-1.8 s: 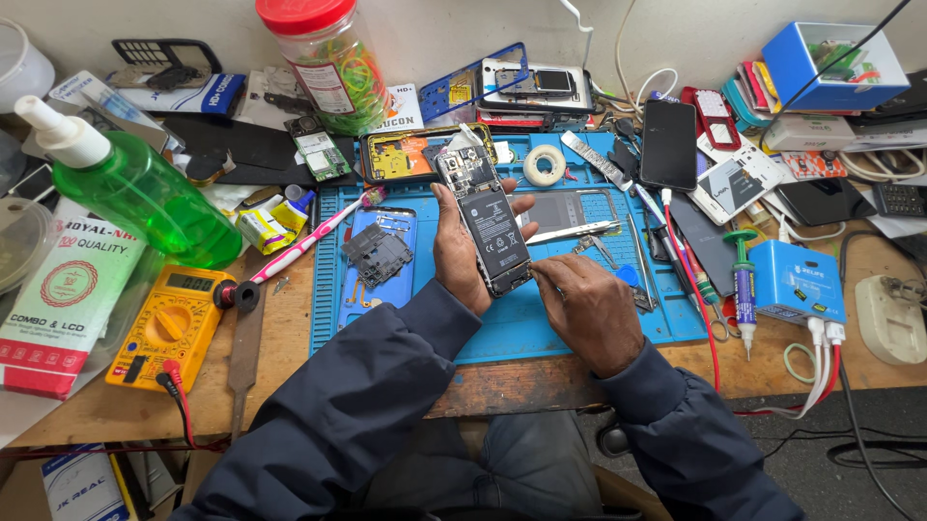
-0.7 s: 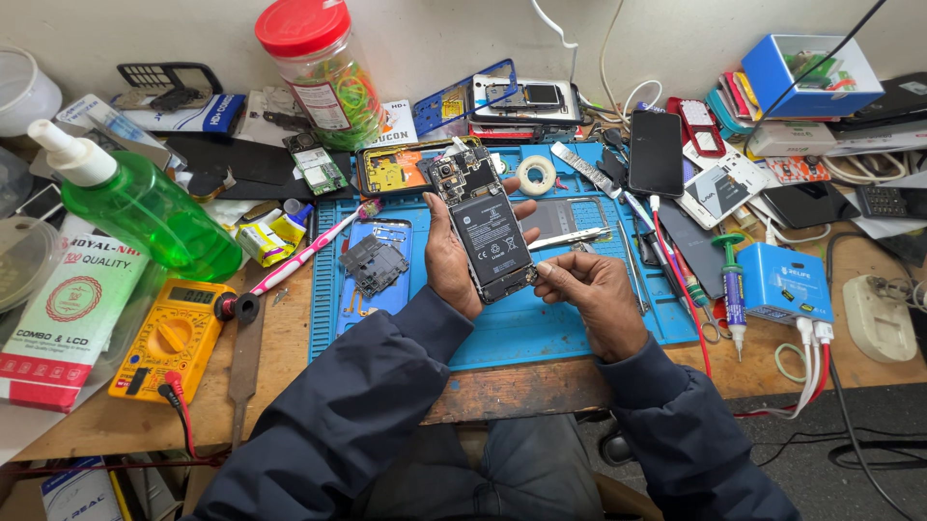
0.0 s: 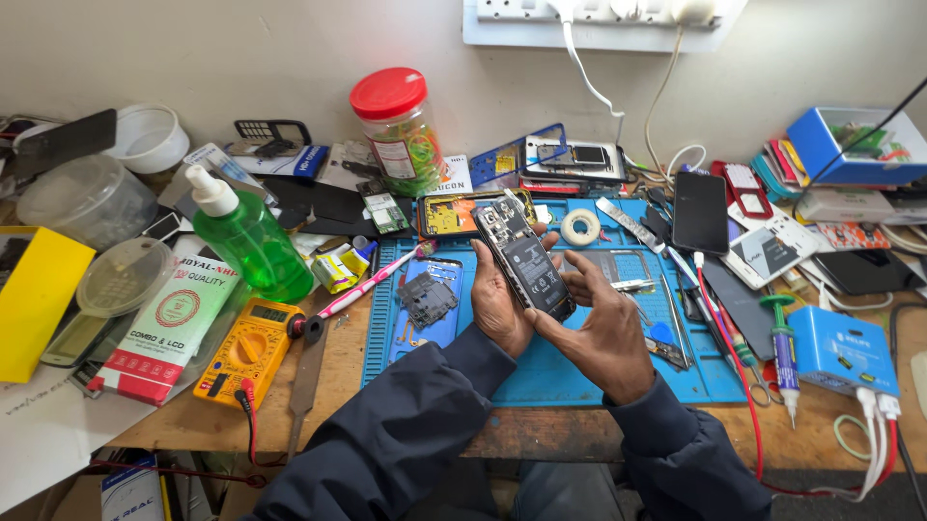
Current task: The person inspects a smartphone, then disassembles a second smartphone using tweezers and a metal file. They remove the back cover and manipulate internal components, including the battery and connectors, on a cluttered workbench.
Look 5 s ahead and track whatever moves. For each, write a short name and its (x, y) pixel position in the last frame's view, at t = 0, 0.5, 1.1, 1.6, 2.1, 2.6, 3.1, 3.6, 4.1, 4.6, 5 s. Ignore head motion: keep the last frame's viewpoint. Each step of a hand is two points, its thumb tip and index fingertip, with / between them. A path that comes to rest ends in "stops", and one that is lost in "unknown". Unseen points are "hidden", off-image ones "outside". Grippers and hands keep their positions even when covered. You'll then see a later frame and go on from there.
opened smartphone body with battery: (524, 260) (520, 259) (526, 256) (590, 302) (529, 331) (521, 342) stops
Mican replacement screen: hidden hidden (483, 254) (437, 217) (461, 225) (481, 239) (480, 241) (482, 246) (492, 244) (533, 257) (544, 259)
left hand: (470, 241)/(531, 224) (462, 240)/(527, 223) (458, 237)/(514, 213) (371, 215)/(416, 169) (393, 206)/(445, 164) (415, 208)/(473, 178) (420, 215)/(471, 184) (420, 216)/(473, 187) (436, 206)/(472, 169) (477, 201)/(505, 190) (530, 246)/(520, 207)
right hand: (530, 315)/(568, 250) (528, 317)/(565, 253) (532, 317)/(581, 253) (644, 325)/(599, 312) (579, 331)/(544, 330) (559, 326)/(555, 299) (492, 356)/(493, 304) (509, 348)/(515, 293) (559, 303)/(573, 263) (569, 318)/(586, 271) (578, 320)/(596, 274)

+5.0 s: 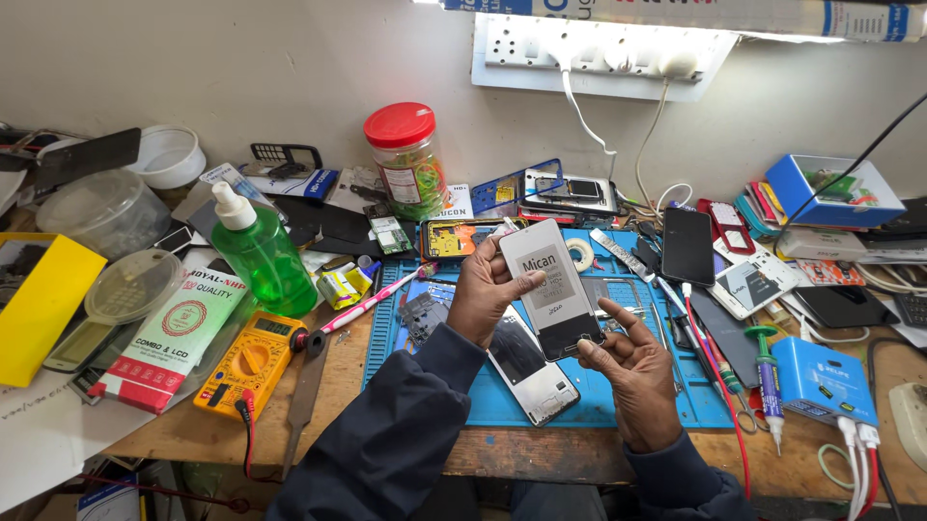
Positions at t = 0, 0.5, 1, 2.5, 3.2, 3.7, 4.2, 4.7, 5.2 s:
opened smartphone body with battery: (529, 370) (529, 370) (529, 370) (529, 370) (546, 380) (560, 373) (560, 373) (560, 373) (544, 381)
Mican replacement screen: (552, 288) (543, 303) (566, 308) (333, 230) stops
blue phone back cover with black plate: (424, 318) (424, 318) (424, 318) (424, 318) (439, 332) (452, 302) (509, 225) (473, 238) (473, 238)
left hand: (539, 275)/(529, 238) (534, 268)/(523, 250) (525, 263)/(529, 259) (369, 242)/(374, 212) (471, 395)/(441, 322) (438, 355)/(436, 282) (476, 257)/(514, 202) (493, 414)/(510, 326) (493, 420)/(486, 339)
right hand: (584, 349)/(601, 305) (583, 360)/(598, 312) (623, 353)/(625, 307) (508, 301)/(514, 264) (573, 420)/(567, 344) (576, 414)/(589, 340) (650, 377)/(676, 335) (680, 351)/(684, 332) (688, 351)/(687, 348)

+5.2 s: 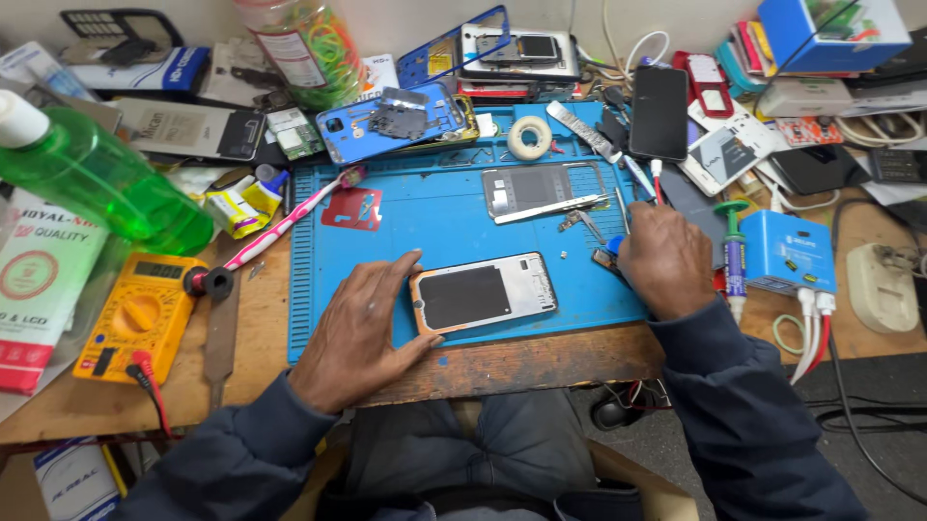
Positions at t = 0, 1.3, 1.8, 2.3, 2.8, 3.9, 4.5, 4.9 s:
opened smartphone body with battery: (482, 294) (473, 294) (499, 291) (507, 292) stops
metal tweezers: (623, 211) (641, 252) (621, 280) (593, 295) (587, 297) (590, 298) (594, 295) (584, 308)
left hand: (433, 339)/(413, 252) (433, 352)/(416, 277) (486, 346)/(508, 275) (491, 340)/(514, 275) (488, 333)/(512, 278) stops
right hand: (639, 231)/(638, 227) (632, 265)/(632, 246) (577, 279)/(584, 261) (551, 281)/(551, 260) (547, 284)/(547, 263) (550, 282)/(546, 262) (554, 282)/(551, 261) (549, 293)/(544, 272)

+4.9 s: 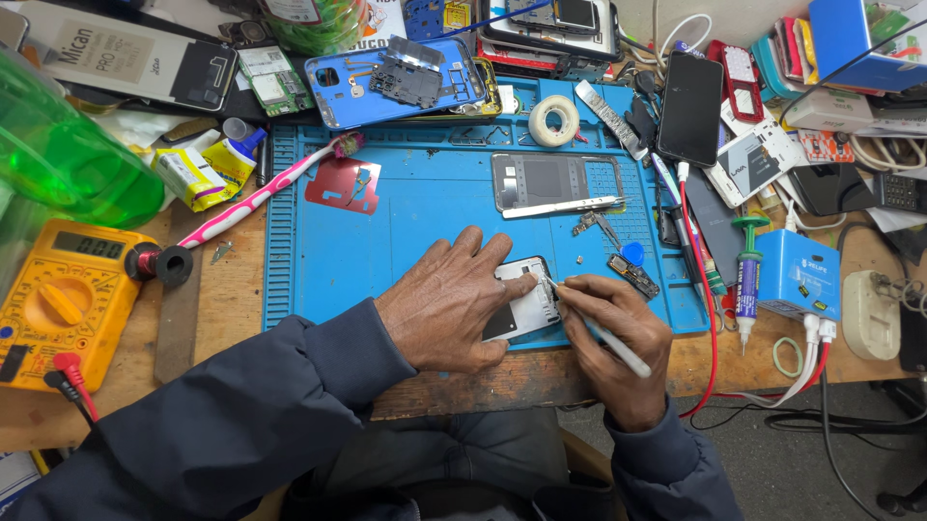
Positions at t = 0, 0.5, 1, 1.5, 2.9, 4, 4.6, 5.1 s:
metal tweezers: (603, 333) (597, 336) (598, 335) (597, 334) (597, 332) (587, 335) (583, 325) (597, 319)
right hand: (563, 309)/(562, 286) (566, 309)/(567, 287) (569, 308)/(566, 286) (568, 305)/(566, 283) (570, 307)/(569, 284) (563, 301)/(561, 281) (553, 293)/(552, 276) (560, 282)/(555, 264)

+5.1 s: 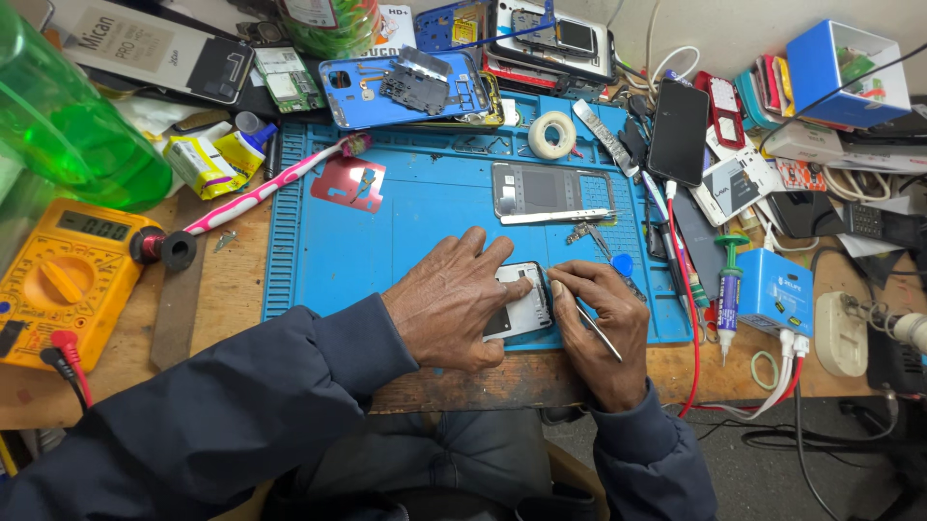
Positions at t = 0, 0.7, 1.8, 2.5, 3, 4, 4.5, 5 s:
opened smartphone body with battery: (516, 304) (517, 302) (519, 299) (524, 300) (524, 302) (520, 295) (478, 264) (478, 264)
metal tweezers: (591, 324) (579, 328) (586, 349) (583, 334) (604, 337) (618, 282) (533, 262) (555, 298)
flat rusty metal file: (174, 308) (174, 308) (174, 308) (174, 308) (174, 308) (174, 308) (174, 308) (193, 240)
left hand: (485, 348)/(516, 288) (488, 350)/(516, 290) (493, 344)/(505, 291) (491, 342)/(488, 308) (493, 342)/(486, 305) (481, 334)/(502, 290) (491, 315)/(497, 273) (199, 332)/(160, 269)
right hand: (556, 287)/(552, 270) (553, 293)/(557, 278) (560, 316)/(564, 310) (546, 309)/(555, 301) (556, 318)/(568, 315) (571, 306)/(568, 314) (548, 282)/(541, 263) (553, 300)/(548, 295)

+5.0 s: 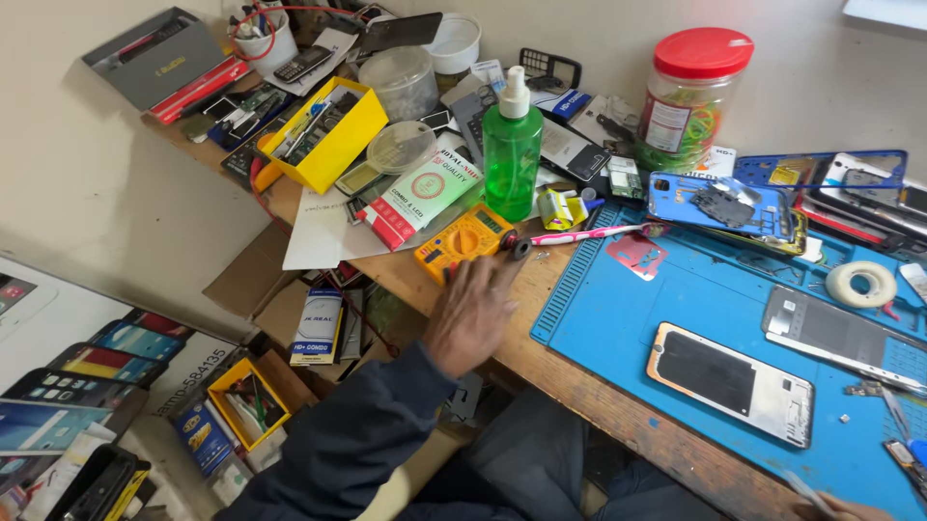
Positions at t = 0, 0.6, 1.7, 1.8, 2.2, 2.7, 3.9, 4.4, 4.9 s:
opened smartphone body with battery: (730, 385) (730, 385) (737, 363) (749, 362) stops
metal tweezers: (805, 492) outside (793, 425) (899, 497) outside outside outside outside outside
flat rusty metal file: (507, 268) (494, 278) (575, 370) (632, 415) (679, 447) (709, 460) (714, 467) (713, 466) (719, 474)
left hand: (508, 308)/(514, 264) (496, 308)/(499, 251) (511, 404)/(550, 376) (563, 428)/(606, 405) (635, 469)/(675, 425) (642, 465)/(675, 435) stops
right hand: (801, 492)/(794, 485) (751, 491)/(740, 489) (746, 399)/(781, 371) (845, 455)/(869, 421) outside (722, 514)/(736, 493) outside/(753, 501) (731, 520)/(741, 492) (711, 513)/(728, 495)

